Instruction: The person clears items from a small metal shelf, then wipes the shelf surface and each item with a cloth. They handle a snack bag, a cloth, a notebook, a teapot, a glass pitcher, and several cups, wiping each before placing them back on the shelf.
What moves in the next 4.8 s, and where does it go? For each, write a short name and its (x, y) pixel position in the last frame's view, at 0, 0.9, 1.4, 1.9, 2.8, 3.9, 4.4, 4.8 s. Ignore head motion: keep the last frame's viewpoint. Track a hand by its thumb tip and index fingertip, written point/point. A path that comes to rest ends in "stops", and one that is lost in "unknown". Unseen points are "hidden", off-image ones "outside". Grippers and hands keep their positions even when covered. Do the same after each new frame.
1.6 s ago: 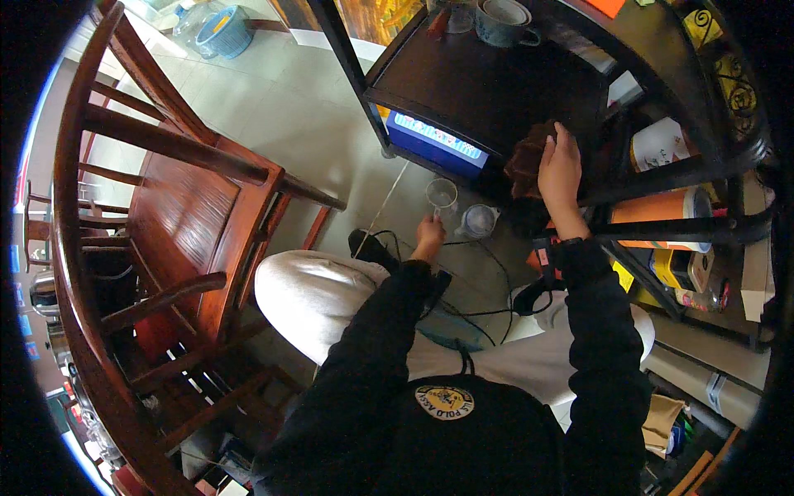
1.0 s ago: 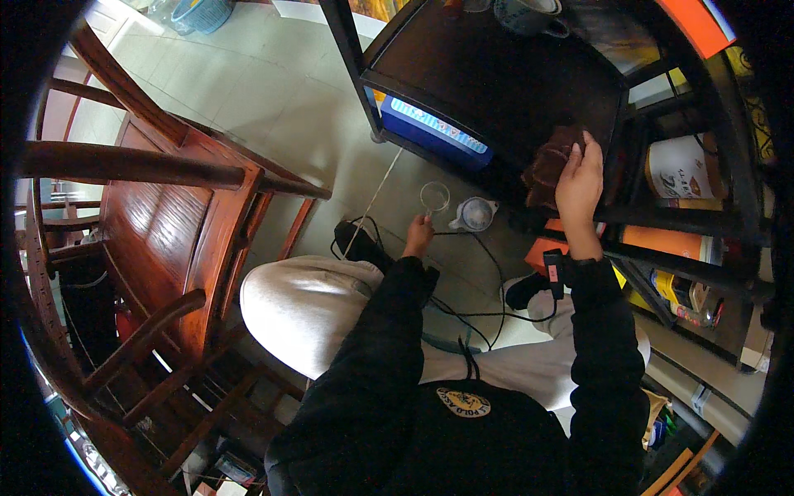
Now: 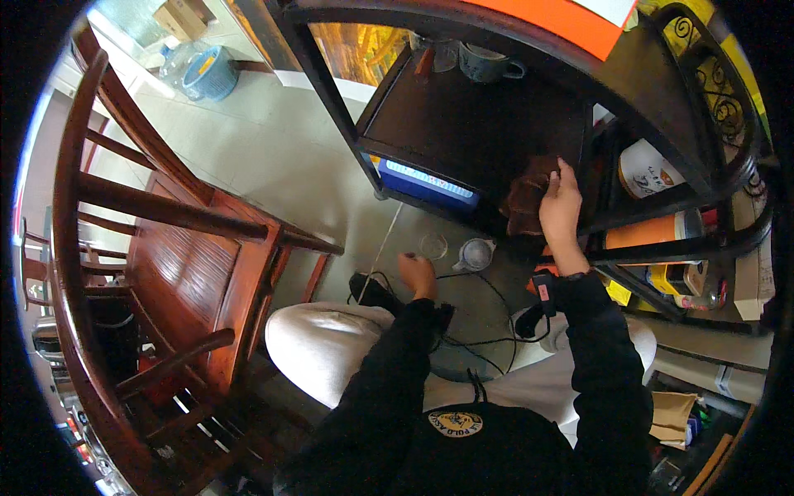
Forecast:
brown cloth: (527, 196) (521, 164) (518, 169) (518, 167) (522, 168) stops
blue-green ceramic mug with white rim: (485, 62) hidden hidden hidden (487, 132) (403, 264) (403, 255) (402, 249)
left hand: (420, 254)/(414, 256) (470, 95)/(458, 67) (466, 81)/(457, 61) (464, 82)/(457, 65) (458, 160)/(510, 107) (388, 275)/(420, 256) (391, 262)/(417, 244) (394, 255)/(413, 240)
right hand: (555, 172)/(559, 155) (510, 185)/(528, 156) (508, 184)/(527, 156) (509, 183)/(527, 156) (511, 185)/(529, 159) (513, 185)/(531, 157) stops

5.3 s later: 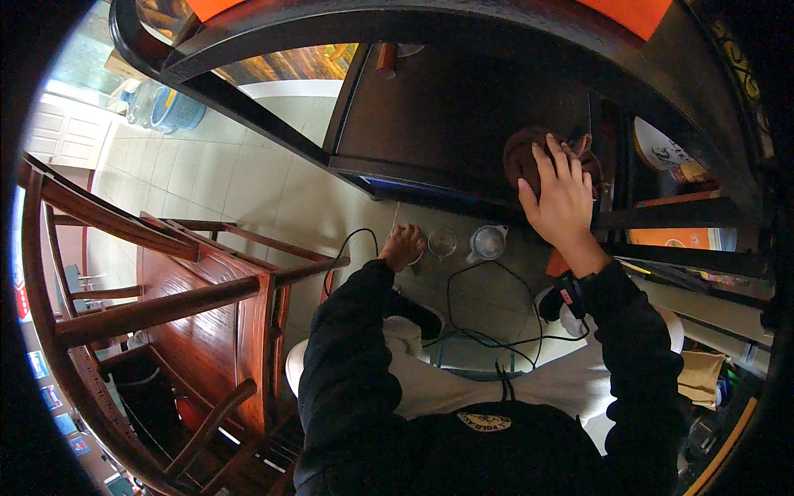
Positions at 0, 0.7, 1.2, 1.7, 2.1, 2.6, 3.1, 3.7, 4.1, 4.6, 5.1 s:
brown cloth: (536, 159) (535, 163) (549, 169) (536, 163) (536, 165) (535, 162) (543, 175) stops
glass pitcher with wooden handle: (407, 50) (407, 50) (398, 52) (404, 62) (420, 128) (484, 281) (465, 288) (463, 290) (465, 292) (466, 291) (465, 284)
left hand: (413, 250)/(417, 239) (462, 235)/(460, 226) (390, 56)/(385, 56) (414, 65)/(409, 74) (409, 197)/(398, 205) (443, 308)/(436, 293) (440, 295)/(434, 292) (434, 294)/(437, 287) (437, 293)/(446, 285) stops
right hand: (525, 181)/(540, 145) (526, 180)/(539, 146) (519, 179)/(536, 146) (519, 180)/(535, 146) (518, 179)/(535, 146) (520, 176)/(533, 145) (543, 195)/(533, 167) (541, 197)/(530, 168) (544, 199)/(532, 168) (548, 199)/(535, 169) (551, 201)/(537, 169)

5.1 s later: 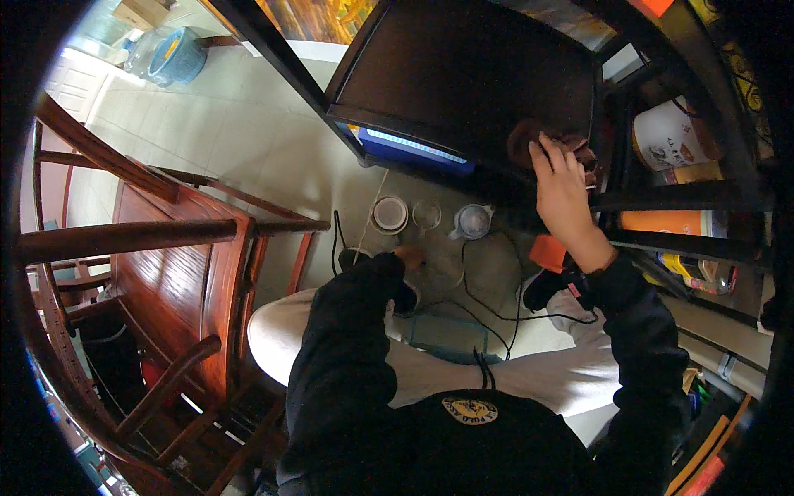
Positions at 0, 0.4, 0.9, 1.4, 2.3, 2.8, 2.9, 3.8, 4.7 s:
brown cloth: (543, 146) (547, 153) (523, 139) (387, 87) (283, 48) (263, 31) (266, 37) (333, 110) (649, 239)
left hand: (417, 267)/(422, 260) (427, 262)/(426, 258) (289, 98)/(279, 88) (263, 35)/(285, 30) (251, 51)/(272, 45) (243, 64)/(264, 56) (232, 73)/(242, 60) (239, 67)/(242, 60) (536, 81)/(547, 74)
right hand: (546, 177)/(535, 144) (545, 176)/(530, 142) (500, 161)/(476, 134) (358, 116)/(346, 102) (292, 46)/outside (252, 10)/(268, 3) (247, 19)/(257, 2) (326, 110)/(343, 84) (642, 237)/(668, 216)

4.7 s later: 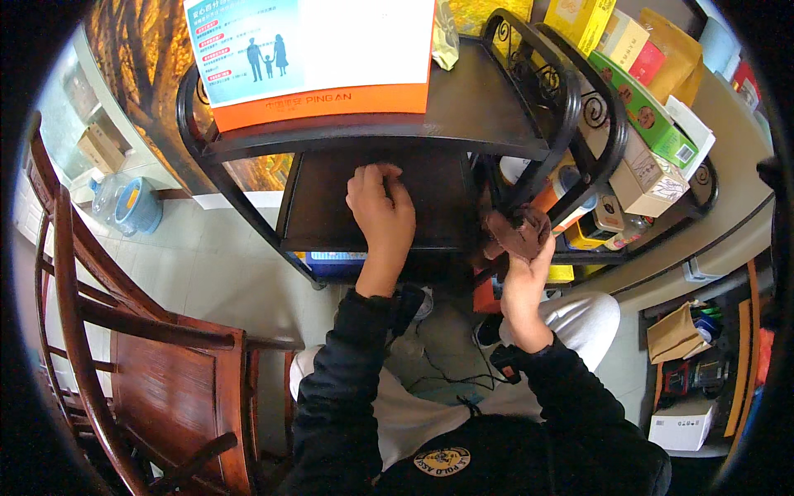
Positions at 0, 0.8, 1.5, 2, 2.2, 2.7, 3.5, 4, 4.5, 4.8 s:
brown cloth: (516, 233) (514, 185) (477, 238) (484, 267) (464, 259) (414, 254) (314, 247) (419, 249) (448, 250) (401, 250)
left hand: (392, 182)/(396, 174) (376, 188)/(383, 182) (357, 194)/(363, 189) (273, 188)/(270, 184) (251, 198)/(238, 199) (250, 195)/(245, 193) (251, 188)/(239, 204) stops
right hand: (507, 235)/(526, 210) (498, 173)/(543, 159) (470, 235)/(500, 218) (483, 268)/(494, 248) (476, 261)/(481, 238) (424, 253)/(414, 233) (300, 252)/(290, 233) (418, 252)/(409, 230) (444, 255)/(445, 232) (388, 257)/(384, 233)

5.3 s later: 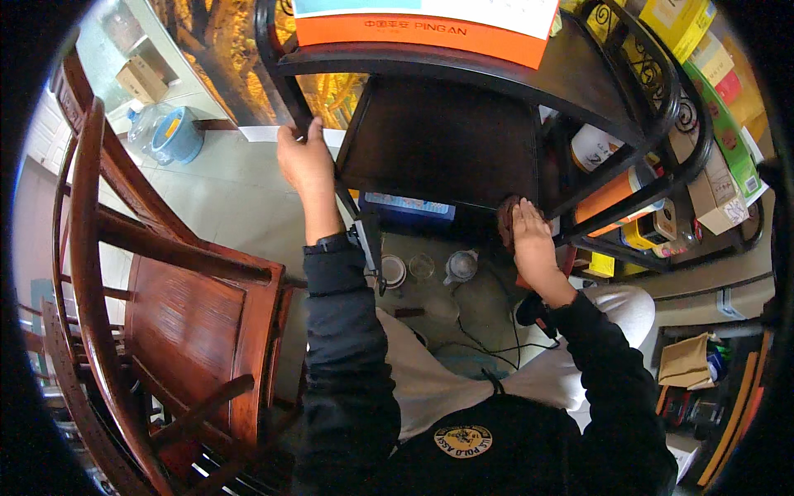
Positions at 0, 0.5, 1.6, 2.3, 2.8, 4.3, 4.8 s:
brown cloth: (512, 221) (450, 176) (367, 135) (365, 118) (358, 113) (413, 89) (385, 75)
left hand: (319, 121)/(298, 128) (320, 143)/(309, 150) (393, 195)/(392, 197) (398, 193)/(396, 196) (400, 190)/(398, 195) (404, 186)/(398, 183) (401, 182)/(396, 180)
right hand: (521, 234)/(519, 206) (446, 197)/(455, 150) (369, 137)/(354, 126) (383, 124)/(355, 119) (368, 120)/(341, 108) (403, 87)/(403, 69) (385, 81)/(374, 65)

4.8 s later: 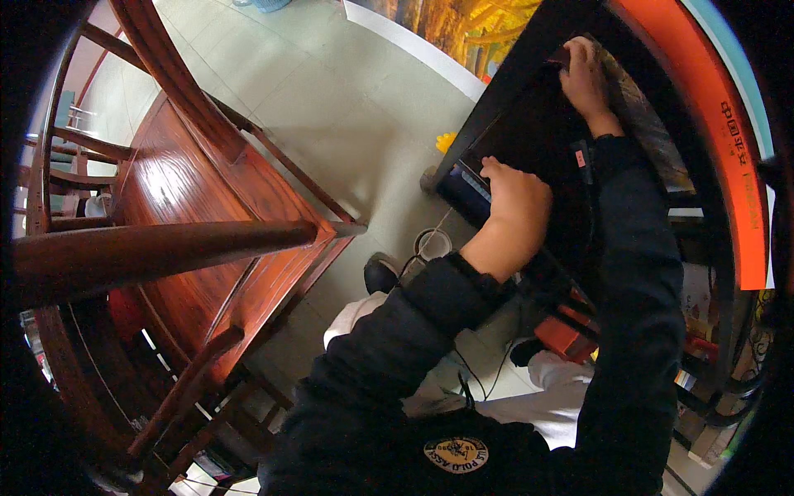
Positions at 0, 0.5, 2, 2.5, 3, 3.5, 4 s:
brown cloth: (566, 60) (559, 61) (651, 187) (640, 205) (644, 213) (647, 214) (632, 257)
left hand: (522, 199)/(515, 189) (523, 200)/(516, 189) (550, 236)/(549, 229) (555, 234)/(554, 229) (552, 235)/(551, 233) (555, 233)/(552, 230) (559, 230)/(557, 224)
right hand: (561, 65)/(562, 41) (567, 74)/(566, 50) (653, 180)/(661, 173) (644, 191)/(652, 183) (653, 199)/(666, 194) (651, 207)/(658, 200) (640, 241)/(642, 242)

